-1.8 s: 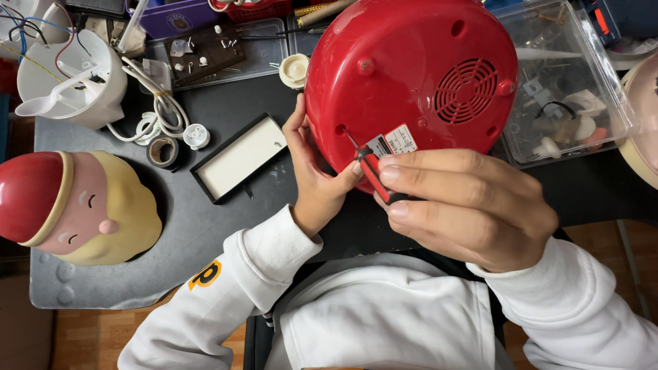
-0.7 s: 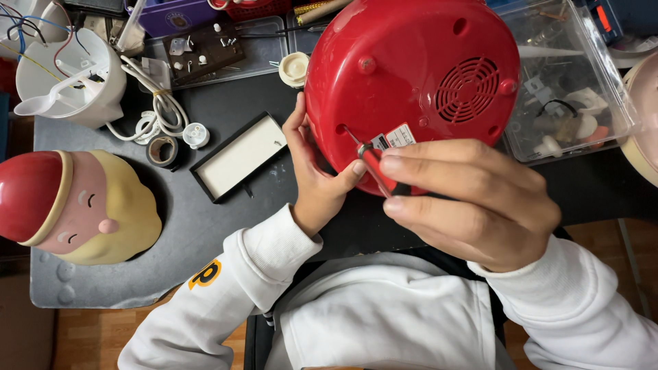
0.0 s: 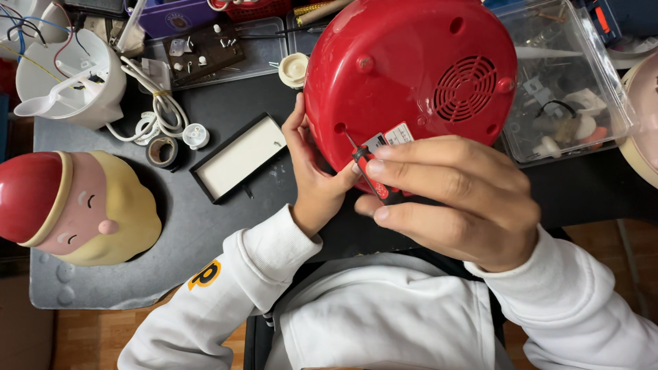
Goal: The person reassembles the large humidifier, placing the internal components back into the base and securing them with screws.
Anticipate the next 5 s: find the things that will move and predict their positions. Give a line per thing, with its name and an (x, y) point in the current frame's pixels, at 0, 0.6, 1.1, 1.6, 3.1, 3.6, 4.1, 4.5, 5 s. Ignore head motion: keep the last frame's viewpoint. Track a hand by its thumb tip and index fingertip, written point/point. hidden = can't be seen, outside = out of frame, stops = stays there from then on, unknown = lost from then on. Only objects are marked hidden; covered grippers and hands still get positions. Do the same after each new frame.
red and black screwdriver: (371, 173) (381, 171) (427, 174) (507, 161) (377, 168) (380, 165) (386, 175) (375, 186) (387, 175)
left hand: (361, 162)/(303, 98) (362, 166)/(305, 100) (361, 165)/(304, 98) (363, 169)/(305, 98) (369, 171)/(307, 100) stops
right hand: (365, 198)/(382, 206) (366, 182)/(393, 193) (425, 201)/(470, 214) (515, 163)/(534, 161) (388, 208)/(409, 221) (391, 203)/(410, 216) (374, 197)/(391, 194) (378, 213)/(386, 219) (379, 211)/(402, 218)

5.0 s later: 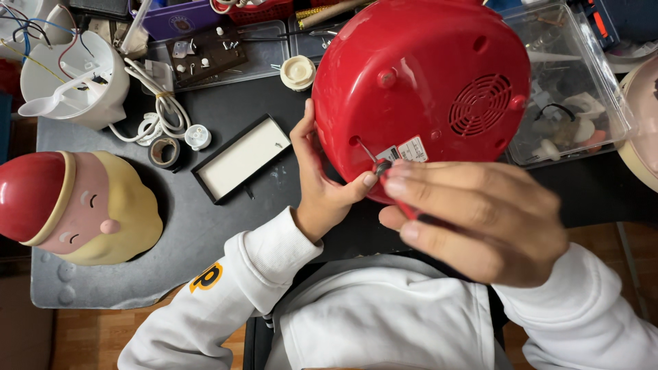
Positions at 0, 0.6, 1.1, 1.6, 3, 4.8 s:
red and black screwdriver: (389, 177) (378, 181) (380, 190) (376, 190) (391, 175) (576, 172)
right hand: (380, 212)/(404, 218) (374, 209)/(399, 207) (389, 220)/(401, 220) (386, 230)/(400, 225) (388, 199)/(408, 203) (629, 199)/(624, 196)

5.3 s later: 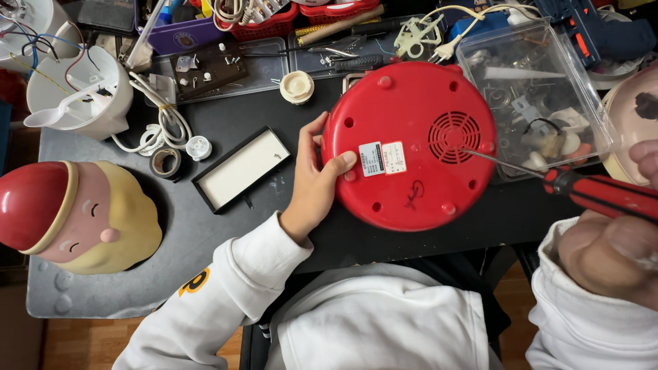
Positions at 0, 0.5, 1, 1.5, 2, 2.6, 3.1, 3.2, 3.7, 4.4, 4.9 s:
red round humidifier base: (409, 145) (407, 152) (391, 163) stops
red and black screwdriver: (570, 187) (582, 193) (570, 189) (564, 189) (564, 192) (549, 192) (550, 190) (549, 190) stops
shallow black tray with white inside: (242, 170) (242, 170) (242, 170) (244, 171) (262, 163) (268, 164) hidden hidden hidden hidden (270, 167)
left hand: (349, 153)/(327, 117) (346, 154)/(330, 131) (334, 175)/(296, 175) (211, 157)/(213, 167) (256, 175)/(277, 155) (275, 161)/(284, 161) (279, 157)/(282, 158) (283, 156)/(281, 157) (286, 151)/(278, 154) (279, 154)/(281, 160) (280, 159)/(285, 161)

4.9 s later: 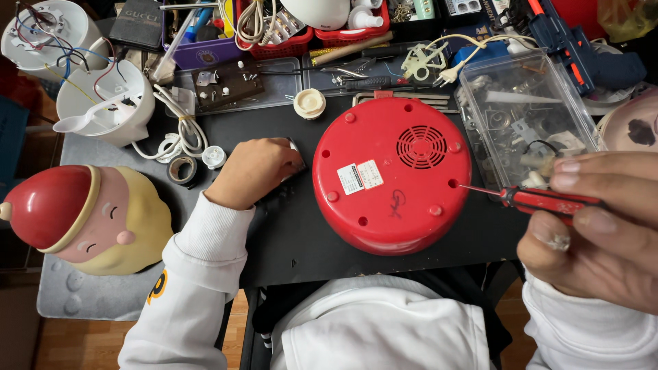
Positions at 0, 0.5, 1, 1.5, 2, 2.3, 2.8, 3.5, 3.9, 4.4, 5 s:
red round humidifier base: (392, 174) (392, 174) (392, 174) (392, 174) (392, 174) (392, 174) (406, 181) (400, 159) stops
red and black screwdriver: (537, 200) (530, 202) (536, 199) (533, 195) (521, 191) (526, 196) (509, 206) (442, 204) (430, 212) (430, 211) (435, 217)
shallow black tray with white inside: (280, 175) (275, 175) (269, 174) (260, 174) stops
small metal screw: hidden hidden (322, 176) (338, 195) (353, 213) (362, 223) (362, 223) (404, 219) stops
left hand: (288, 168)/(294, 171) (294, 166)/(294, 167) (317, 179)/(321, 174) (353, 220)/(355, 226) (356, 228)/(357, 231) (340, 249)/(359, 179) (365, 265)/(378, 155) (391, 246)/(366, 143) stops
right hand: (550, 215)/(595, 212) (541, 225)/(583, 214) (548, 219)/(590, 212) (535, 201)/(570, 198) (528, 195)/(556, 197) (526, 209)/(569, 202) (527, 199)/(528, 212) (467, 199)/(451, 202) (448, 213)/(425, 220) (449, 213)/(429, 218) (460, 215)/(432, 228)

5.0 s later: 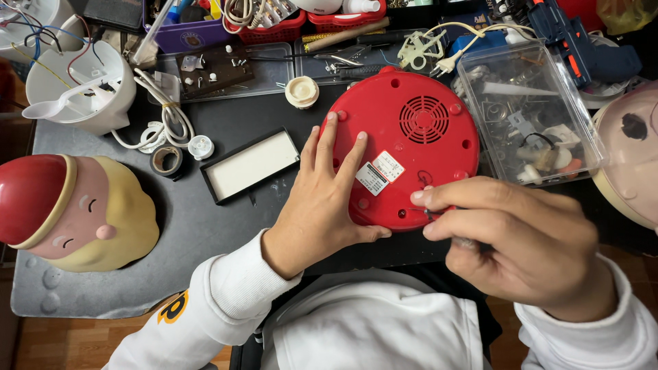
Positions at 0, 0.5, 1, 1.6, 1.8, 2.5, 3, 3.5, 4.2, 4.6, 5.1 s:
red round humidifier base: (399, 151) (399, 151) (399, 151) (400, 151) (399, 151) (400, 151) (400, 152) (400, 151) (398, 132) (397, 125) (398, 125)
red and black screwdriver: (436, 213) (428, 209) (424, 208) (428, 206) (428, 206) (433, 212) (437, 211) (435, 220) (437, 193) (437, 178) (433, 176)
small metal screw: (402, 214) (403, 214) (402, 214) (403, 213) (403, 213) (403, 214) (402, 213) (403, 214) (398, 192) (395, 182) (398, 184)
left hand: (386, 241)/(364, 134) (386, 242)/(364, 136) (386, 243)/(364, 135) (388, 242)/(364, 135) (387, 243)/(364, 135) (389, 242)/(364, 135) (388, 242)/(364, 135) (388, 242)/(365, 135) (385, 213)/(362, 123) (384, 202)/(361, 121) (384, 203)/(363, 129)
right hand: (462, 211)/(432, 224) (446, 208)/(424, 217) (443, 211)/(421, 214) (446, 210)/(426, 213) (448, 207)/(426, 213) (457, 207)/(428, 220) (457, 210)/(438, 220) (453, 247)/(433, 239) (461, 203)/(441, 204) (461, 183)/(442, 186) (457, 169)/(437, 181)

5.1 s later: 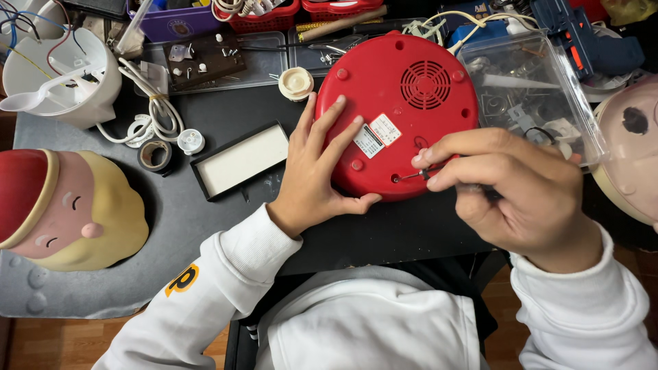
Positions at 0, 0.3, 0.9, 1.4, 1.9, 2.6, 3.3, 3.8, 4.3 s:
red round humidifier base: (397, 118) (397, 119) (391, 104) (390, 95) (391, 97) (387, 96) stops
red and black screwdriver: (433, 172) (435, 168) (429, 161) (430, 181) (472, 205) (532, 239) hidden hidden hidden
small metal screw: (396, 179) (398, 179) (392, 165) (383, 176) hidden hidden hidden hidden hidden
left hand: (382, 199)/(360, 122) (384, 202)/(364, 128) (377, 191)/(358, 131) (365, 188)/(349, 142) (365, 183)/(353, 148) (365, 185)/(351, 149) (366, 187)/(347, 147) (362, 195)/(343, 151) (361, 196)/(338, 143)
right hand: (459, 165)/(438, 178) (468, 157)/(444, 172) (425, 171)/(432, 175) (429, 191)/(437, 196) (488, 196)/(449, 201) (397, 219)/(383, 179) (440, 152)/(453, 126) (445, 120)/(461, 82) (449, 107)/(461, 81)

